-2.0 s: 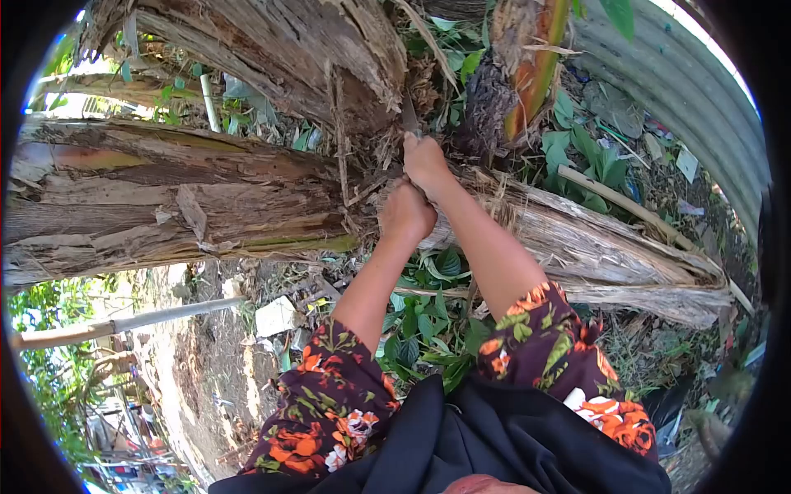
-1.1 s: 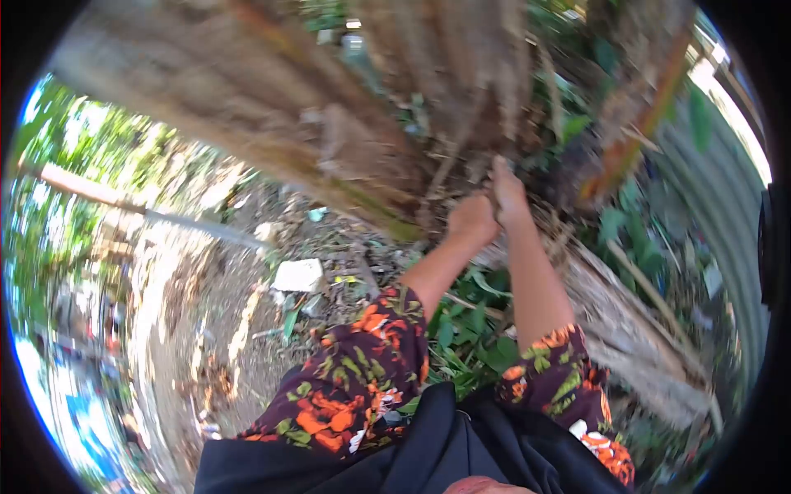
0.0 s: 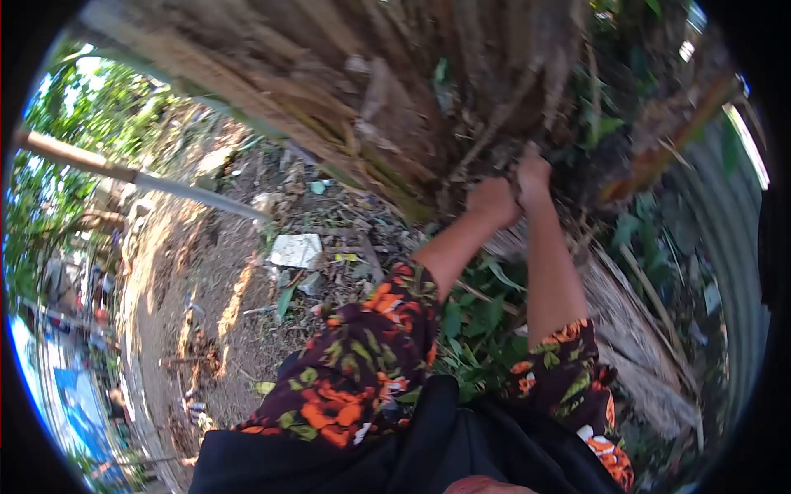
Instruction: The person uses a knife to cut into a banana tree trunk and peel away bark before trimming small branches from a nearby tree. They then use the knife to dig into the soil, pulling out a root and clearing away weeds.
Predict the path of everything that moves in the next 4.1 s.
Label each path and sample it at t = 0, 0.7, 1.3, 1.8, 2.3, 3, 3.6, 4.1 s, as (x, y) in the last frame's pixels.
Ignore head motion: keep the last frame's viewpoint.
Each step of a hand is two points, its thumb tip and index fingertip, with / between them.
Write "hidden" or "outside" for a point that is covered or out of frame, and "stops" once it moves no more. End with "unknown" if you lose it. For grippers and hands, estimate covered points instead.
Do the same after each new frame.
knife with wooden handle: (529, 151) (527, 159) (549, 148) (535, 148) (524, 154) (503, 173) (514, 180) (572, 144)
left hand: (517, 207)/(504, 202) (500, 236)/(492, 207) (525, 213)/(515, 188) (516, 208)/(508, 190) (501, 215)/(494, 199) (496, 235)/(487, 218) (490, 243)/(479, 224) (547, 202)/(535, 178)
right hand: (531, 144)/(514, 159) (527, 156)/(509, 172) (549, 148)/(526, 163) (528, 147)/(511, 159) (519, 152)/(500, 168) (498, 173)/(486, 192) (509, 175)/(489, 191) (567, 142)/(546, 150)

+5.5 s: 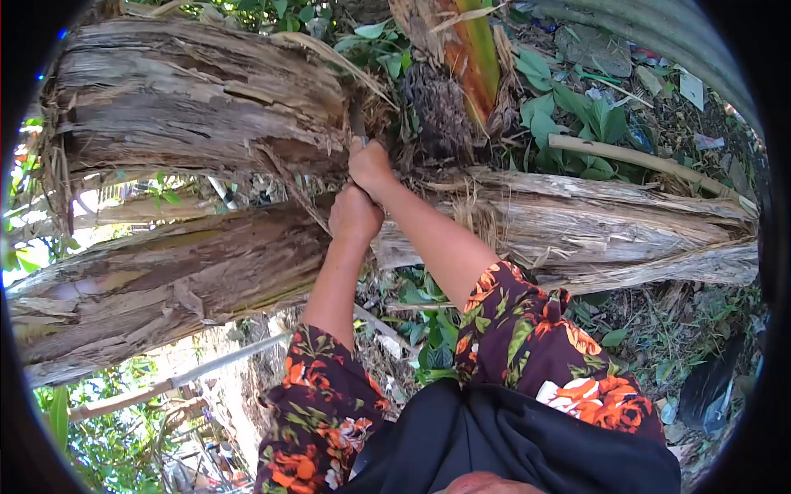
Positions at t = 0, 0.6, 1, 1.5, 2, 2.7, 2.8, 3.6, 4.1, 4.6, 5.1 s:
knife with wooden handle: (360, 140) (360, 147) (361, 140) (359, 215) (262, 279) (277, 236) (299, 197) (352, 169) (358, 167) (366, 164) (368, 170)
thin dried brown stalk: (294, 189) (294, 189) (294, 189) (294, 189) (294, 189) (294, 189) (309, 199) (428, 178) stops
left hand: (371, 203)/(357, 187) (379, 213)/(365, 204) (385, 201)/(371, 198) (381, 294)/(372, 278) (339, 338)/(298, 305) (327, 286)/(319, 275) (321, 278)/(307, 269) (387, 249)/(396, 254) (351, 256)/(356, 256) (358, 208)/(375, 216) (363, 203)/(381, 230)
right hand: (351, 141)/(357, 156) (353, 148)/(357, 167) (353, 142)/(366, 151) (357, 208)/(372, 216) (257, 286)/(270, 284) (286, 243)/(283, 224) (312, 206)/(308, 184) (362, 161)/(348, 154) (450, 221)/(460, 199) (366, 162)/(370, 179) (360, 176)/(371, 186)

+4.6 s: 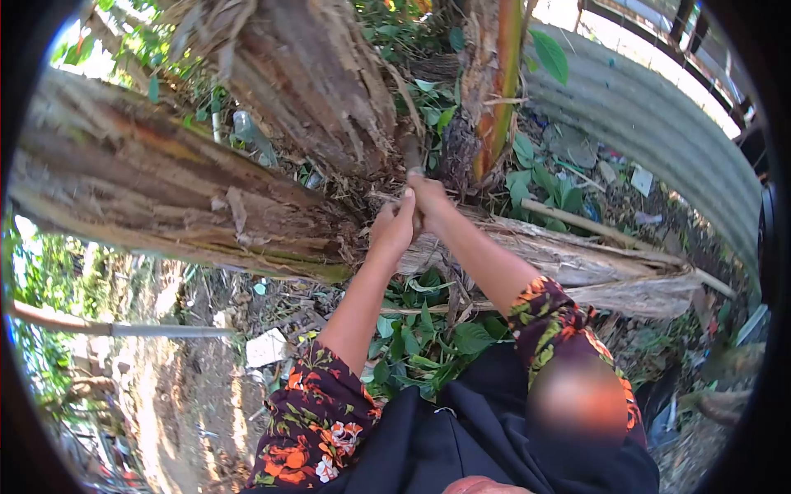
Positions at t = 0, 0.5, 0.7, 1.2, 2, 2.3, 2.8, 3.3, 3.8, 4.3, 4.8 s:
knife with wooden handle: (414, 170) (399, 181) (406, 179) (397, 174) (381, 201) (379, 196) (371, 209) (375, 202) (383, 193) (381, 197) (387, 198)
left hand: (408, 194)/(405, 211) (395, 200)/(395, 229) (406, 204)/(399, 215) (390, 200)/(376, 202) (392, 227)/(367, 214) (386, 219)/(359, 214) (373, 228)/(350, 229) (365, 217)/(360, 244) (377, 205)/(378, 236) (377, 218)/(372, 239) (364, 226)/(375, 246)
right hand: (411, 170)/(407, 185) (391, 184)/(392, 196) (402, 182)/(399, 194) (390, 175)/(382, 190) (374, 201)/(370, 215) (372, 193)/(365, 210) (363, 209)/(351, 223) (367, 201)/(365, 214) (376, 192)/(375, 207) (381, 199)/(376, 213) (387, 200)/(383, 213)

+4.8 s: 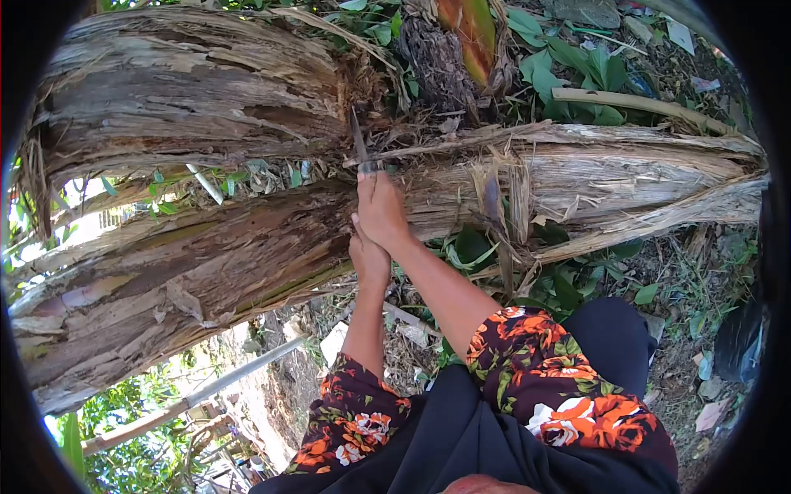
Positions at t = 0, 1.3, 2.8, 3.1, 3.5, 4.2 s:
knife with wooden handle: (367, 165) (374, 150) (357, 154) (359, 156) (359, 169) (346, 186)
left hand: (352, 214)/(384, 225) (360, 212)/(385, 224) (349, 194)/(367, 223) (349, 199)/(376, 227) (352, 209)/(376, 234) (360, 237)/(375, 241)
right hand: (364, 172)/(371, 186) (371, 164)/(369, 180) (351, 160)/(364, 169) (353, 163)/(367, 174) (354, 173)/(366, 184) (347, 189)/(350, 215)

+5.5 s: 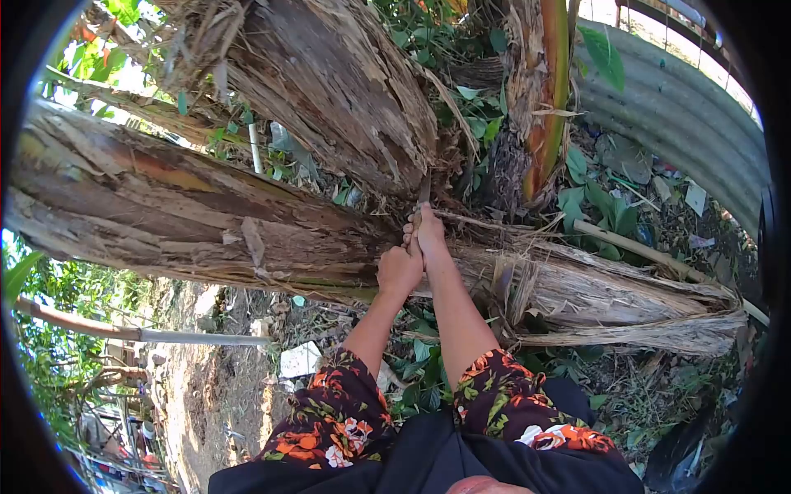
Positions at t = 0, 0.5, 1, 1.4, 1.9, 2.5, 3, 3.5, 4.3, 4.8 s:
knife with wooden handle: (423, 205) (426, 191) (430, 179) (431, 179) (431, 177) (434, 217) (430, 200) (435, 199) (430, 190) (435, 184)
left hand: (415, 236)/(409, 259) (414, 226)/(408, 247) (418, 208)/(414, 236) (419, 208)/(415, 235) (418, 208)/(411, 236) (424, 246)/(412, 274) (422, 232)/(426, 265) (419, 231)/(410, 263) (415, 221)/(415, 254) (423, 208)/(423, 242)
right hand: (427, 202)/(411, 219) (432, 189)/(413, 208) (428, 173)/(415, 194) (429, 181)/(416, 202) (430, 176)/(420, 194) (440, 217)/(420, 229) (432, 198)/(421, 217) (437, 199)/(414, 221) (428, 192)/(414, 214) (441, 189)/(424, 199)

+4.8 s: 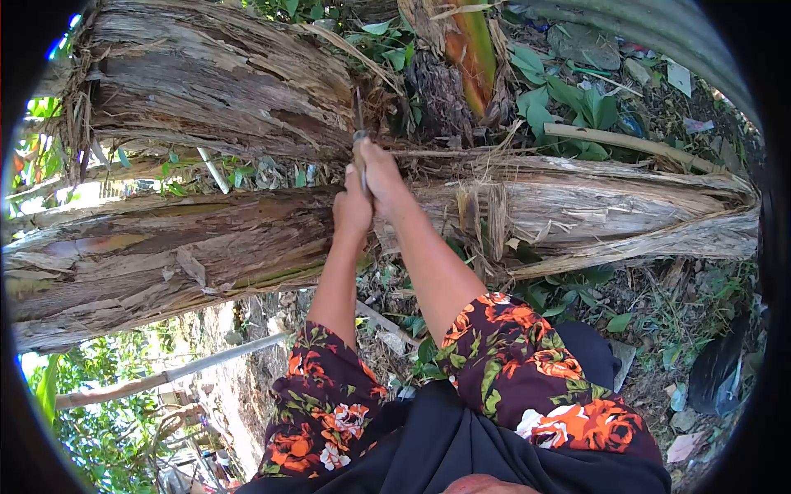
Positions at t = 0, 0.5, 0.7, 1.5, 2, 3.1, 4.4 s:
knife with wooden handle: (360, 136) (363, 124) (365, 120) (204, 105) (86, 87) hidden hidden
left hand: (352, 166)/(371, 199) (354, 153)/(370, 187) (358, 146)/(369, 181) (278, 182)/(297, 194) (234, 151)/(261, 156) unknown
right hand: (367, 138)/(354, 154) (364, 122)/(359, 146) (367, 118)/(363, 143) (199, 123)/(217, 129) (72, 92)/(96, 63) unknown

